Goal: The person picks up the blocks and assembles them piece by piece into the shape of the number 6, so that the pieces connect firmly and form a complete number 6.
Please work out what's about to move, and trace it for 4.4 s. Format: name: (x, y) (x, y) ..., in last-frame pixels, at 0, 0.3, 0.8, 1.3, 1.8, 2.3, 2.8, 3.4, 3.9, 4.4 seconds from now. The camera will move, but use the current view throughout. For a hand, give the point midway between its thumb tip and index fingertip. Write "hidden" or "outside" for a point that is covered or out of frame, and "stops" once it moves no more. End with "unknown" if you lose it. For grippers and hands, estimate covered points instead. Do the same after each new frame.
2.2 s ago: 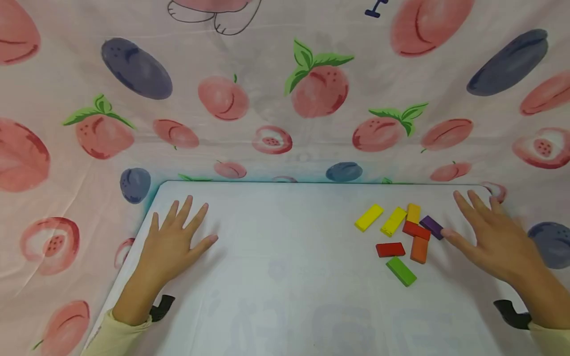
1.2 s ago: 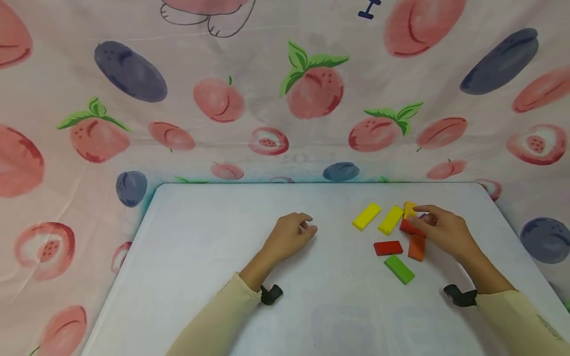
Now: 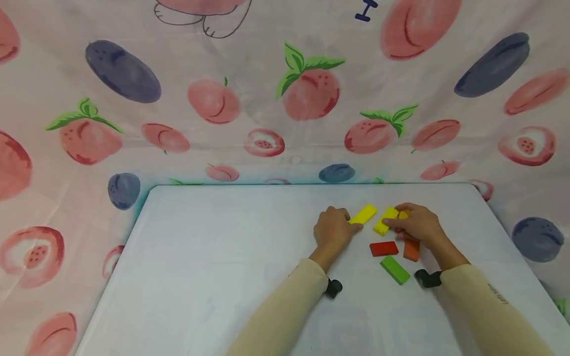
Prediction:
yellow rectangular block: (362, 216) (360, 217) (341, 218) (309, 216) (264, 228) (261, 233) stops
yellow rectangular block: (386, 221) (385, 220) (385, 223) (367, 214) (330, 210) (292, 206) (279, 203) (272, 203) stops
left hand: (356, 225) (352, 226) (333, 220) (308, 222) (269, 222) (264, 223) (266, 223) (265, 224) stops
right hand: (390, 215) (391, 217) (390, 219) (368, 204) (333, 201) (297, 200) (283, 195) (278, 197) stops

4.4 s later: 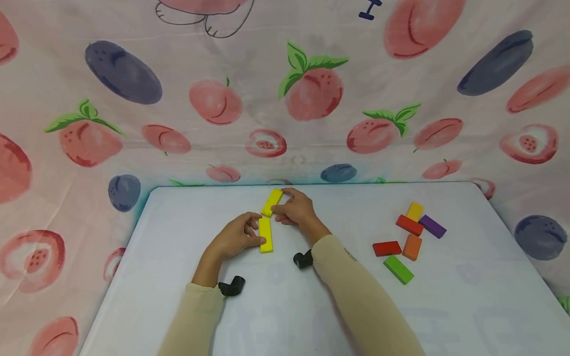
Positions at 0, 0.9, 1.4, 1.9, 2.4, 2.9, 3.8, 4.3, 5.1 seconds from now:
right hand: (278, 198) (278, 198) (277, 198) (278, 198) (299, 194) (336, 211) (380, 242) (384, 248) (382, 247)

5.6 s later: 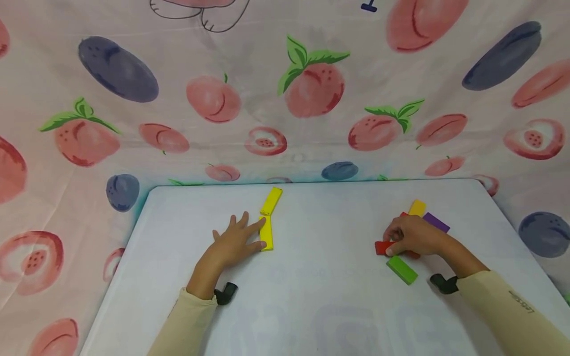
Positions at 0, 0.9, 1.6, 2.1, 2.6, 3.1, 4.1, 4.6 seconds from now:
red rectangular block: (386, 247) (357, 239) (319, 243) (300, 245) (286, 247) stops
right hand: (386, 247) (353, 237) (320, 236) (306, 239) (293, 244) stops

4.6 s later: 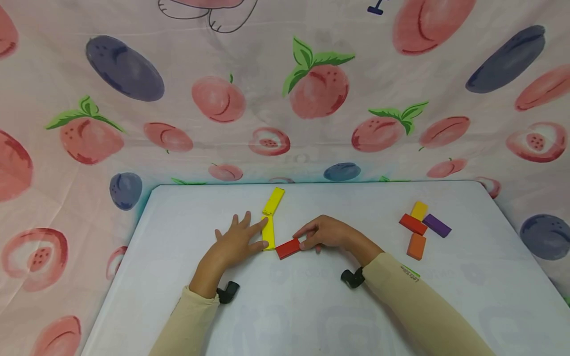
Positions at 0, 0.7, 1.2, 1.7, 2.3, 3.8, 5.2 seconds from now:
right hand: (298, 243) (298, 243) (298, 243) (298, 243) (298, 244) (354, 237) (392, 269)

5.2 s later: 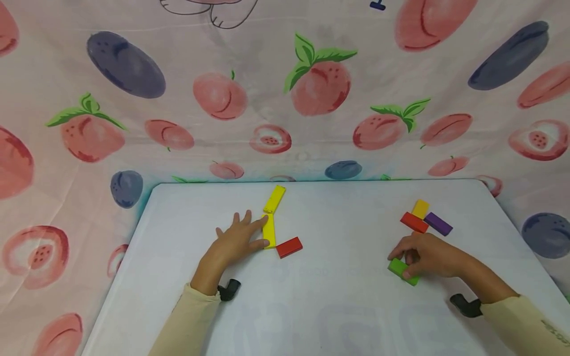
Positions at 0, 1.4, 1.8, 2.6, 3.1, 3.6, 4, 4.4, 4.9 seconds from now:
green rectangular block: (403, 271) (367, 263) (357, 263) (339, 257) (329, 251) (320, 249) (318, 248) stops
right hand: (394, 267) (359, 257) (350, 255) (333, 250) (325, 246) (317, 244) (315, 242) stops

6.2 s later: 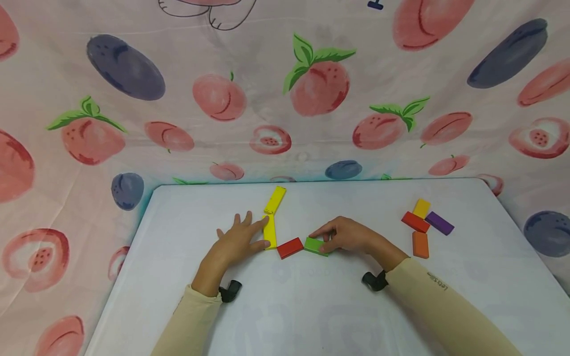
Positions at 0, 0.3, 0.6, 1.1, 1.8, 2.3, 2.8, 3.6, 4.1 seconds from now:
right hand: (317, 244) (317, 244) (317, 243) (316, 244) (317, 244) (316, 244) (317, 244) (322, 236) (355, 223)

